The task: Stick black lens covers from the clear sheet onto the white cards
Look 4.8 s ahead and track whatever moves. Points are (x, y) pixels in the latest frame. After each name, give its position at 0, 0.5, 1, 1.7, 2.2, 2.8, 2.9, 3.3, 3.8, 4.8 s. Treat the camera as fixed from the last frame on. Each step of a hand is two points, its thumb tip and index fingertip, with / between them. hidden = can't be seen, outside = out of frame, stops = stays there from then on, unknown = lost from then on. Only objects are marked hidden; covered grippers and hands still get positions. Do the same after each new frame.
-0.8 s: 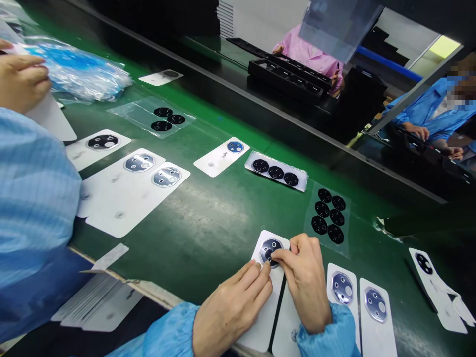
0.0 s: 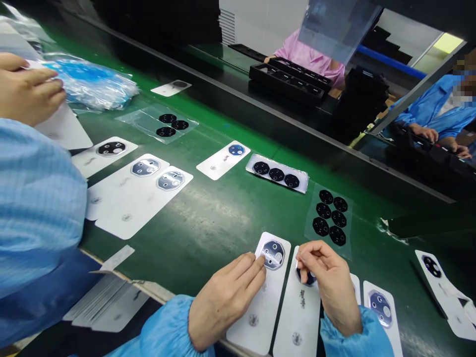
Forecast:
right hand: (302, 251)/(299, 255) (305, 248)/(303, 253) (297, 253)/(294, 247) (277, 250)/(265, 255) (277, 247)/(266, 252) (279, 246)/(267, 253) (279, 246)/(268, 252) (278, 247)/(267, 255) (276, 246)/(266, 256) (383, 255)/(370, 233)

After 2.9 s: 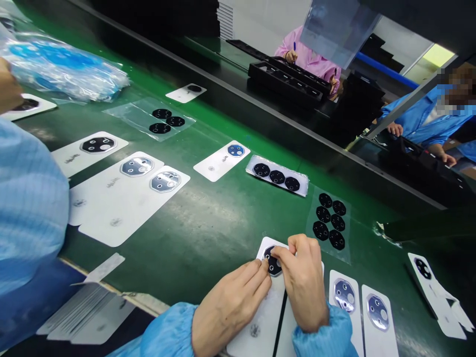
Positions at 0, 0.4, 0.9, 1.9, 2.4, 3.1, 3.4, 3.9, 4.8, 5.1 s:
blue protective film: (378, 312) (378, 312) (378, 312) (378, 312) (378, 312) (378, 312) (380, 306) (405, 347) hidden hidden
left hand: (262, 280)/(267, 276) (260, 280)/(266, 276) (259, 280)/(266, 275) (264, 281)/(269, 276) (260, 288)/(268, 276) outside outside outside outside/(362, 349) outside/(362, 351)
right hand: (282, 251)/(270, 257) (281, 252)/(270, 260) (279, 250)/(269, 261) (380, 258)/(368, 236) (395, 267)/(389, 251) (381, 289)/(383, 296) (384, 293)/(386, 301) (427, 353)/outside (350, 275)/(349, 281) (351, 289)/(351, 296)

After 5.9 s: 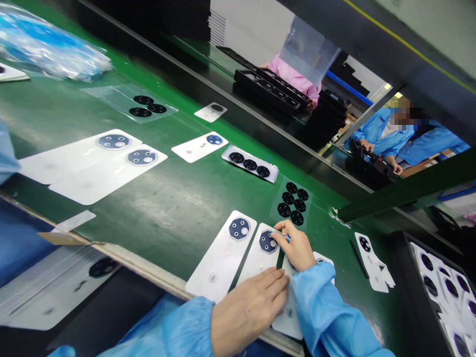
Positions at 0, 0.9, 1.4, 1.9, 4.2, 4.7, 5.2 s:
white phone-back card: (326, 264) (326, 264) (326, 264) (326, 264) (324, 316) (337, 339) (279, 308)
blue protective film: (269, 241) (268, 242) (262, 261) hidden hidden hidden hidden
left hand: (283, 305)/(289, 293) (261, 284)/(272, 277) (265, 288)/(267, 290) (238, 274)/(248, 269) outside/(345, 353) outside (257, 343)/(266, 298)
right hand: (274, 232)/(276, 232) (274, 234)/(273, 239) (276, 262)/(276, 271) (243, 219)/(246, 221) unknown

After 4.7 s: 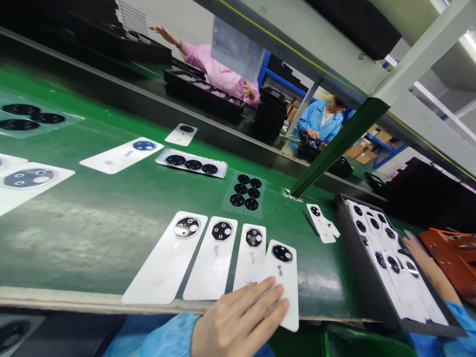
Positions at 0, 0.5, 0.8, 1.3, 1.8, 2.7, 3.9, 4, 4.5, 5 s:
white phone-back card: (280, 286) (219, 282) (181, 282) (172, 264) (166, 262) (153, 254) (173, 241) (174, 241) (174, 259) (184, 264)
left hand: (268, 321)/(286, 305) (194, 312)/(200, 272) (193, 256)/(190, 227) (187, 242)/(187, 220) (185, 244)/(186, 219) (170, 235)/(169, 219) (175, 232)/(165, 219) (176, 233)/(167, 218) (186, 242)/(190, 217) (195, 249)/(199, 219)
right hand: (388, 268)/(390, 261) (243, 259)/(242, 263) (211, 260)/(214, 262) (252, 212)/(254, 201) (253, 213)/(254, 203) (255, 213)/(256, 202) (251, 209)/(254, 201) (251, 209)/(255, 201) (251, 210)/(254, 201) (258, 207)/(258, 198)

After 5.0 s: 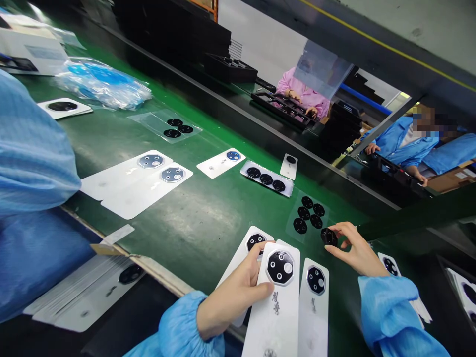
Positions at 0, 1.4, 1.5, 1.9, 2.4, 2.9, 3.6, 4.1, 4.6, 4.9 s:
white phone-back card: (275, 305) (296, 314) (296, 314) (295, 313) (295, 314) (293, 316) (293, 316) (291, 314) (289, 321) (291, 321)
black round lens cover: (329, 237) (299, 279) (299, 279) (298, 278) (298, 279) (298, 280) (298, 282) (295, 279) (296, 284) (297, 283)
left hand: (282, 288)/(276, 244) (287, 303)/(291, 254) (287, 301)/(291, 253) (287, 300)/(291, 253) (289, 302)/(292, 255) (281, 302)/(289, 253) (286, 274)/(287, 253) stops
right hand: (329, 244)/(328, 231) (301, 294)/(297, 266) (300, 294)/(296, 265) (298, 292)/(295, 264) (299, 292)/(295, 265) (296, 293)/(294, 269) (291, 293)/(293, 270) (307, 304)/(303, 274) (313, 311)/(302, 280) (316, 308)/(305, 278)

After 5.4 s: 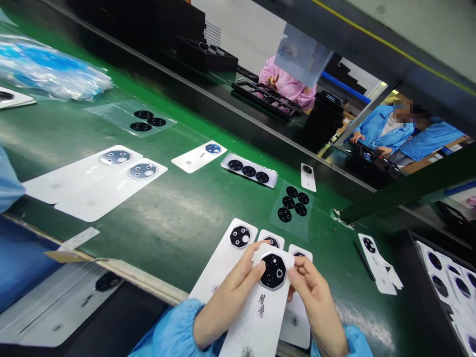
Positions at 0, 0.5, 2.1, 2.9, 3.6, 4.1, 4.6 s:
white phone-back card: (260, 307) (274, 328) (263, 144) (266, 154) stops
white phone-back card: (223, 261) (223, 261) (219, 270) (250, 296) (250, 296) (253, 296) (265, 300)
black round lens cover: (272, 271) (290, 289) (265, 136) (269, 147) stops
black round lens cover: (284, 214) (284, 214) (284, 214) (284, 215) (285, 218) (299, 219) (309, 261)
left hand: (266, 260)/(270, 245) (282, 292)/(277, 250) (223, 250)/(249, 213) (260, 275)/(251, 223) (261, 272)/(254, 226) (263, 274)/(260, 231) (272, 275)/(270, 236)
right hand: (291, 268)/(287, 269) (287, 273)/(294, 284) (274, 151)/(273, 152) (283, 212)/(286, 208) (287, 223)/(283, 208) (301, 226)/(300, 210) (309, 272)/(308, 247)

